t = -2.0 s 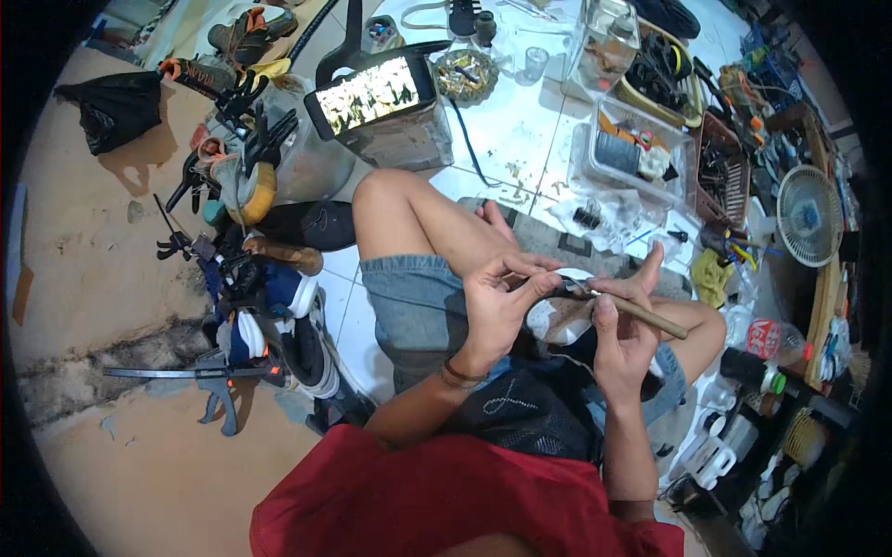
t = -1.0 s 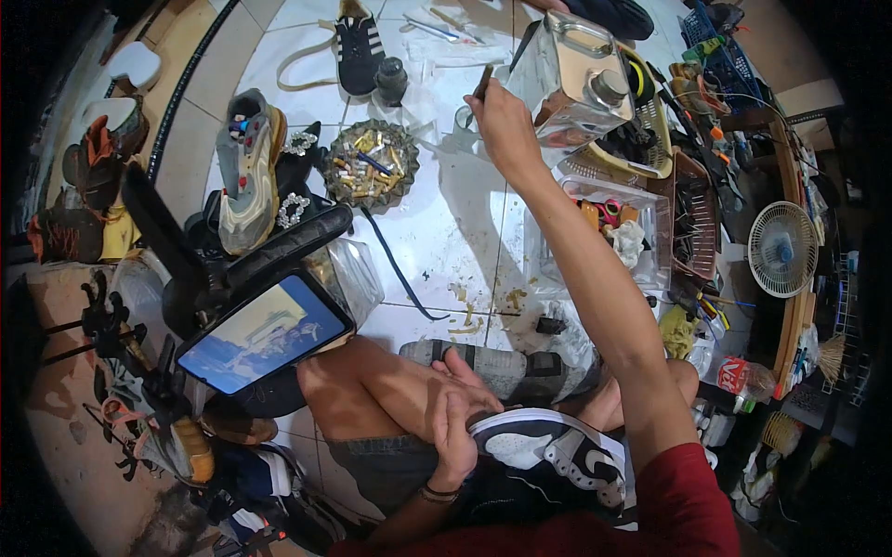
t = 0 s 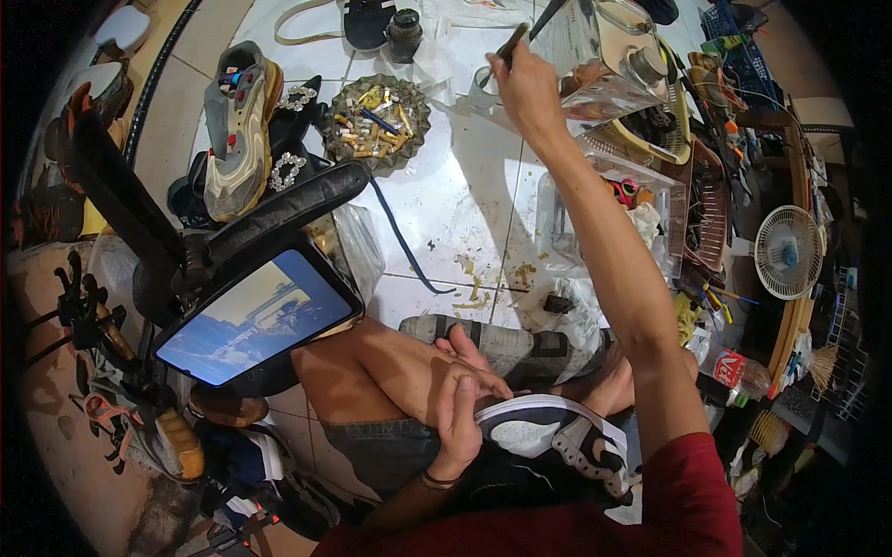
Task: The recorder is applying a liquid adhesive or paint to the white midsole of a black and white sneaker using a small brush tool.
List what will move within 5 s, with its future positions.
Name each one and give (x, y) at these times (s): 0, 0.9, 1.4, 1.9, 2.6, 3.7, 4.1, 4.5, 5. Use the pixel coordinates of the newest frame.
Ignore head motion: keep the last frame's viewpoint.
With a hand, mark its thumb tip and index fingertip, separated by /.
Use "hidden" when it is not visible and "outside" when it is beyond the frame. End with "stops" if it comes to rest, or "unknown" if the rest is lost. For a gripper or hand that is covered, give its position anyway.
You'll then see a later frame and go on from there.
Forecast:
black and white sneaker: (553, 437) (554, 438) (557, 442) (570, 477) (594, 478) (581, 478) (565, 472) (566, 480) (586, 503)
wooden-handled palette knife: (506, 50) (533, 39) (775, 309) (655, 483) (676, 484) (667, 488) (663, 481) (651, 473) (634, 492)
left hand: (462, 379)/(489, 373) (468, 377)/(485, 379) (470, 379)/(488, 386) (512, 472)/(514, 447) (574, 479)/(573, 468) (567, 478)/(560, 460) (557, 468)/(548, 449) (563, 476)/(554, 460) (560, 494)/(560, 481)
right hand: (485, 59)/(506, 63) (508, 43)/(526, 44) (809, 311)/(767, 279) (643, 483)/(656, 474) (677, 492)/(680, 465) (657, 494)/(661, 480) (648, 492)/(654, 477) (635, 483)/(643, 468) (618, 494)/(626, 486)

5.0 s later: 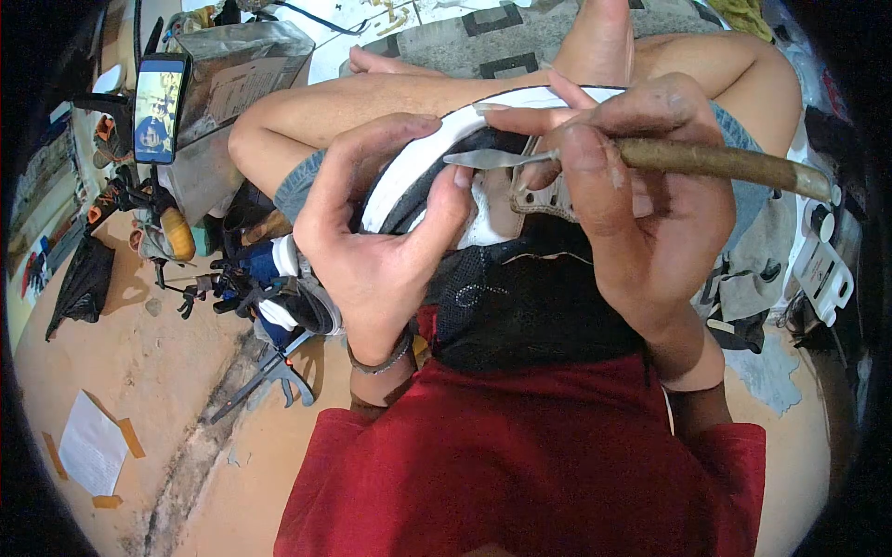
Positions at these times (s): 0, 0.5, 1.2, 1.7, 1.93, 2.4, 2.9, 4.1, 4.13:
black and white sneaker: (502, 181) (513, 182) (518, 182) (527, 192) (526, 190) (524, 189) (527, 188) (526, 198) (528, 198)
wooden-handled palette knife: (641, 153) (614, 116) (621, 101) (634, 117) (626, 114) (616, 107) (645, 125) (628, 125) (626, 124)
left hand: (459, 171)/(416, 126) (459, 172)/(415, 135) (467, 181)/(418, 144) (477, 193)/(426, 148) (473, 191)/(423, 147) (467, 193)/(422, 153) (474, 194)/(424, 151) (470, 203)/(422, 161) (471, 202)/(423, 160)
right hand: (573, 146)/(591, 121) (556, 115)/(568, 96) (579, 91)/(571, 87) (604, 105)/(585, 114) (601, 109)/(581, 108) (556, 107)/(558, 97) (605, 115)/(598, 117) (580, 125)/(576, 121) (576, 124)/(574, 121)

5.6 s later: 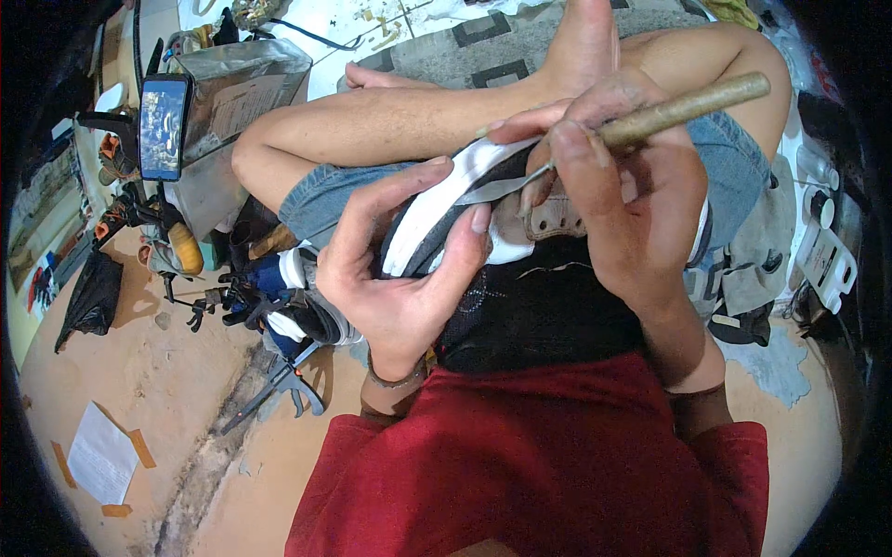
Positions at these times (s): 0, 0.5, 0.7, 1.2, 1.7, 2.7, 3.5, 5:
black and white sneaker: (519, 206) (519, 206) (516, 205) (515, 207) (516, 206) (506, 206) (507, 187) (470, 181)
wooden-handled palette knife: (615, 134) (614, 123) (603, 120) (602, 123) (610, 126) (608, 164) (613, 138) (509, 150)
left hand: (477, 215)/(427, 169) (479, 218)/(427, 174) (476, 218)/(425, 177) (472, 218)/(421, 180) (476, 221)/(427, 179) (470, 214)/(422, 176) (466, 200)/(420, 163) (418, 147)/(415, 150)
right hand: (559, 133)/(562, 127) (563, 126)/(562, 128) (552, 123)/(554, 123) (550, 125)/(554, 124) (569, 121)/(561, 129) (540, 159)/(550, 133) (552, 129)/(555, 119) (456, 167)/(457, 150)

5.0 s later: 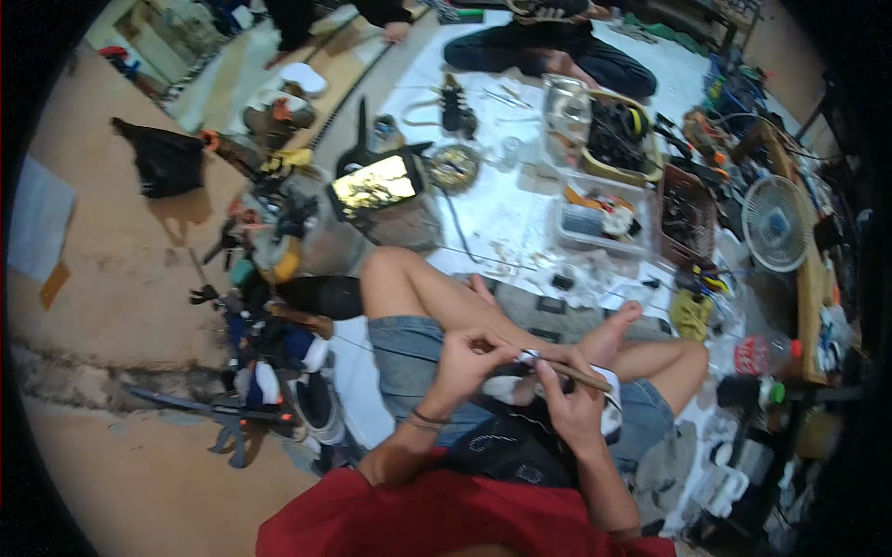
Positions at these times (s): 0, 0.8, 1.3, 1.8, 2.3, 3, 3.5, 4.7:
black and white sneaker: (537, 379) (549, 373) (540, 357) (541, 354) (543, 355) (542, 352) (542, 353) (535, 352)
wooden-handled palette knife: (569, 372) (536, 133) (522, 148) (520, 159) (523, 155) (516, 164) (526, 152) (531, 159)
small clear glass cup: (510, 149) (510, 149) (516, 159) (512, 169) stops
left hand: (516, 351)/(512, 352) (485, 317)/(497, 336) (481, 318)/(494, 330) (483, 320)/(489, 333) (479, 321)/(488, 330) (479, 321)/(486, 329) (479, 321)/(486, 327) (493, 324)/(500, 339)
right hand: (545, 368)/(546, 362) (528, 132)/(536, 133) (513, 151)/(517, 141) (511, 164)/(516, 150) (514, 157)/(522, 155) (511, 172)/(517, 163) (517, 157)/(529, 153) (529, 151)/(536, 152)

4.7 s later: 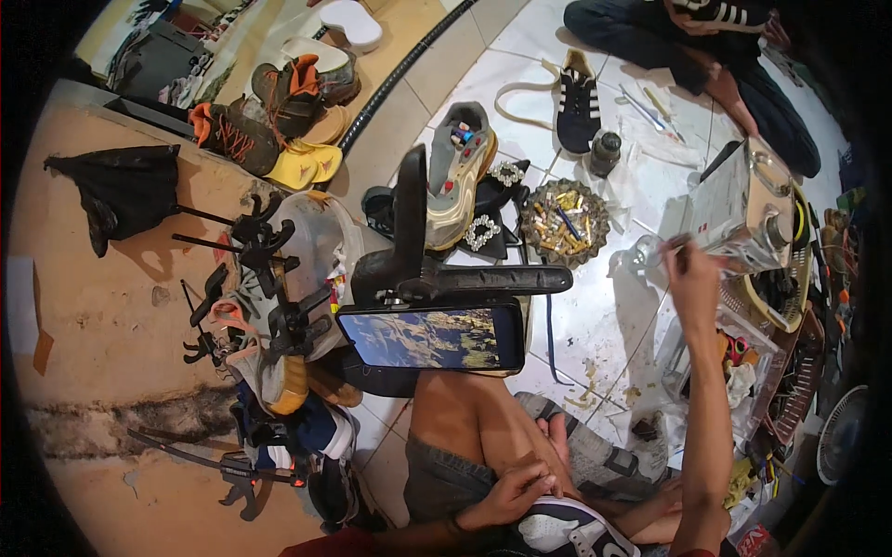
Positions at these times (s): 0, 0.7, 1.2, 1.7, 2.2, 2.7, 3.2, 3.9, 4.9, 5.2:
black and white sneaker: (574, 531) (575, 533) (577, 536) (569, 551) outside outside outside outside stops
wooden-handled palette knife: (680, 258) (805, 400) (690, 545) outside outside outside outside outside stops
left hand: (545, 480)/(546, 492) (558, 474)/(555, 481) (553, 468)/(558, 472) (553, 521)/(563, 503) (546, 549)/(552, 525) (547, 555)/(554, 533) outside/(559, 547) outside/(563, 552) outside/(566, 554) outside
right hand: (682, 245)/(689, 246) (800, 380)/(791, 377) (693, 532)/(697, 526) outside/(666, 546) outside outside outside outside outside outside

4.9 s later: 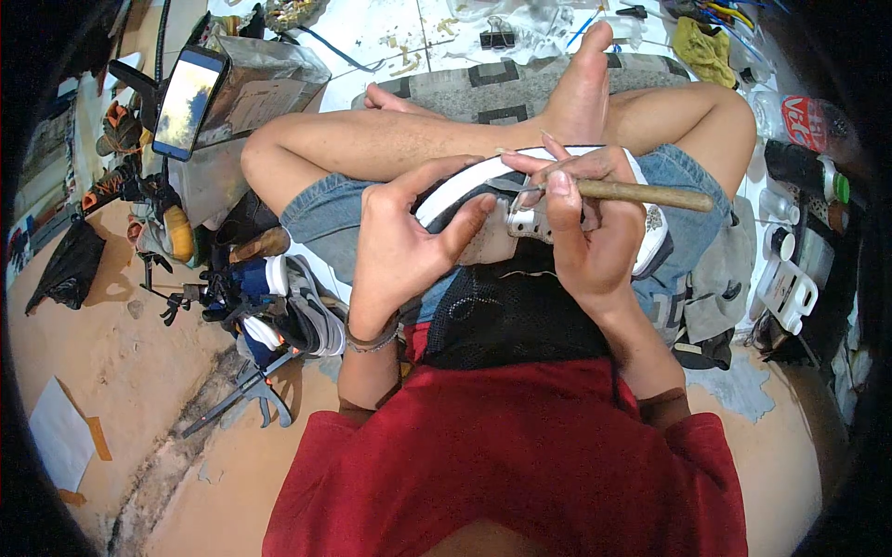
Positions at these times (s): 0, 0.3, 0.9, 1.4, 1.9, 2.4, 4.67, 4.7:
wooden-handled palette knife: (596, 189) (601, 192) (606, 191) (575, 182) (609, 178) (581, 170) (597, 191) (595, 191)
right hand: (556, 174)/(556, 174) (563, 178)/(561, 177) (573, 175)/(570, 176) (534, 173)/(534, 174) (574, 165)/(563, 172) (540, 167)/(536, 173) (542, 182)/(536, 181) (540, 183)/(537, 184)

